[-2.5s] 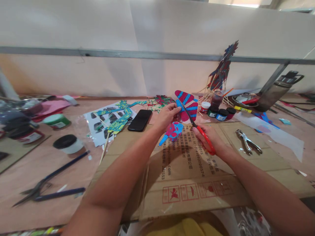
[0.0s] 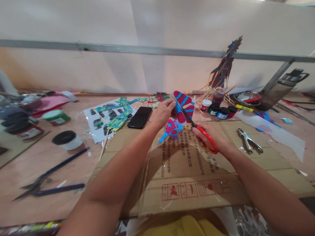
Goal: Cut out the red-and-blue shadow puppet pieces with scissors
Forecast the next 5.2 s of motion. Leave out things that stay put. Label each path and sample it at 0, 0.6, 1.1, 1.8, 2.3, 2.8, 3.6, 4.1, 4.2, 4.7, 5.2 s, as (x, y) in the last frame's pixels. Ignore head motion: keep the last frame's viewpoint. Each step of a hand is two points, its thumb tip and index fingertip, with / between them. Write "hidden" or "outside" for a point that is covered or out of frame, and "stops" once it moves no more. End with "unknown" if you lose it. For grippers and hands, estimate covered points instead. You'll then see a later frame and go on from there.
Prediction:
large red-and-blue striped puppet piece: (186, 105) (193, 109) (194, 109) (194, 110) (194, 110) (191, 112) (194, 113) (192, 117) stops
left hand: (179, 103)/(177, 109) (186, 107)/(182, 112) (187, 108)/(183, 113) (186, 109)/(181, 114) (187, 110)/(182, 113) (185, 112)/(181, 114) (188, 112)/(183, 116) (187, 113)/(182, 114) (187, 114)/(182, 114) (189, 116)/(186, 116) (189, 117)/(185, 116)

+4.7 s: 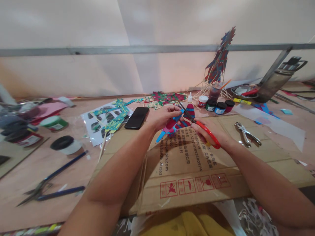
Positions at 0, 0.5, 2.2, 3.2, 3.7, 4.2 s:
red-and-yellow handled scissors: (200, 126) (199, 126) (214, 115) (204, 125) (204, 124) (201, 126)
large red-and-blue striped puppet piece: (188, 115) (187, 115) (184, 133) stops
small red-and-blue petal-shaped puppet piece: hidden hidden (191, 117) (183, 111) (182, 112) (187, 113)
left hand: (184, 113)/(181, 113) (184, 114)/(180, 114) (192, 119)/(191, 117) (184, 114)/(183, 110) (185, 110)/(179, 108) (188, 112)/(181, 111)
right hand: (190, 126)/(196, 132) (189, 124)/(197, 132) (198, 117)/(199, 113) (192, 124)/(191, 125) (193, 121)/(194, 123) (190, 123)/(190, 124)

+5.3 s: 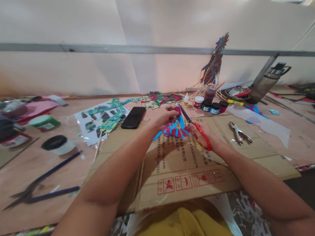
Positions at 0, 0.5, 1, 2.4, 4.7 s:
red-and-yellow handled scissors: (195, 128) (219, 140) (227, 150) stops
small red-and-blue petal-shaped puppet piece: (179, 116) (164, 118) (162, 120) hidden hidden
left hand: (180, 115)/(176, 112) (167, 119)/(165, 116) (165, 115)/(165, 117) (162, 115)/(162, 116) (178, 111)/(179, 113)
right hand: (185, 124)/(192, 133) (204, 133)/(211, 137) (199, 121)/(198, 123) (191, 118)/(190, 119) (190, 118)/(192, 115)

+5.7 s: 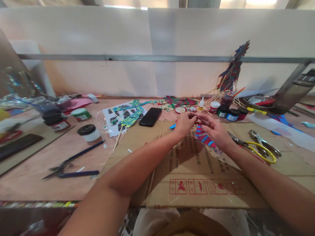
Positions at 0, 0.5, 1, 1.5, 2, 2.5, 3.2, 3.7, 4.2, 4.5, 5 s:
large red-and-blue striped puppet piece: (204, 138) (204, 138) (204, 138) (204, 138) (204, 138) (204, 138) (204, 138) (204, 138) (203, 140) (198, 170) (231, 157)
left hand: (196, 118)/(198, 119) (194, 117)/(196, 119) (199, 112)/(200, 115) (196, 115)/(198, 116) (195, 115)/(195, 118) (203, 114)/(203, 118) (211, 120)/(207, 122) (192, 112)/(192, 117) (186, 109)/(187, 114) (189, 111)/(189, 115) (195, 109)/(197, 117)
right hand: (198, 127)/(195, 117) (195, 131)/(194, 117) (208, 118)/(205, 114) (202, 125)/(201, 115) (205, 122)/(204, 115) (214, 116)/(212, 112) (208, 115)/(211, 120) (288, 184)/(267, 201) (213, 168)/(206, 151) (217, 213)/(205, 181) (248, 168)/(240, 161)

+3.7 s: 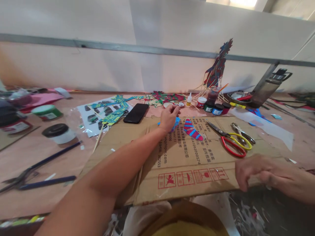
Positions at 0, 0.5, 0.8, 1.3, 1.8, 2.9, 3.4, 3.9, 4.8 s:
large red-and-blue striped puppet piece: (191, 131) (191, 134) (186, 164) (216, 150) (209, 120) (211, 123) (211, 132) (206, 142) (202, 149)
red-lobed puppet piece with blue strip: (160, 122) (160, 122) (160, 122) (160, 122) (160, 122) (160, 122) (160, 122) (163, 120) (167, 119)
left hand: (179, 108)/(179, 112) (174, 105)/(174, 109) (176, 107)/(177, 111) (182, 104)/(184, 113) (211, 126)/(208, 120) (207, 132)/(204, 119) (208, 140)/(206, 128) (177, 117)/(175, 114) (161, 127)/(165, 124)
right hand: (259, 166)/(244, 182) (200, 160)/(194, 144) (204, 199)/(192, 173) (229, 156)/(222, 151) (217, 133)/(210, 132) (229, 135)/(235, 127) (211, 134)/(210, 132) (206, 137)/(202, 134) (178, 123)/(180, 120)

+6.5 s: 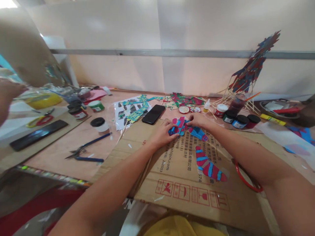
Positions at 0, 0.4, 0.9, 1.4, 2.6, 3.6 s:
large red-and-blue striped puppet piece: (208, 167) (208, 167) (208, 167) (208, 167) (214, 163) (213, 139)
left hand: (179, 135)/(178, 128) (180, 135)/(179, 127) (171, 123)/(172, 124) (171, 124)/(173, 125) (214, 158)/(211, 152) (210, 144)/(204, 141)
right hand: (187, 125)/(190, 124) (200, 114)/(200, 112) (198, 117)/(199, 117) (237, 173)/(231, 167) (214, 179)/(213, 165) unknown

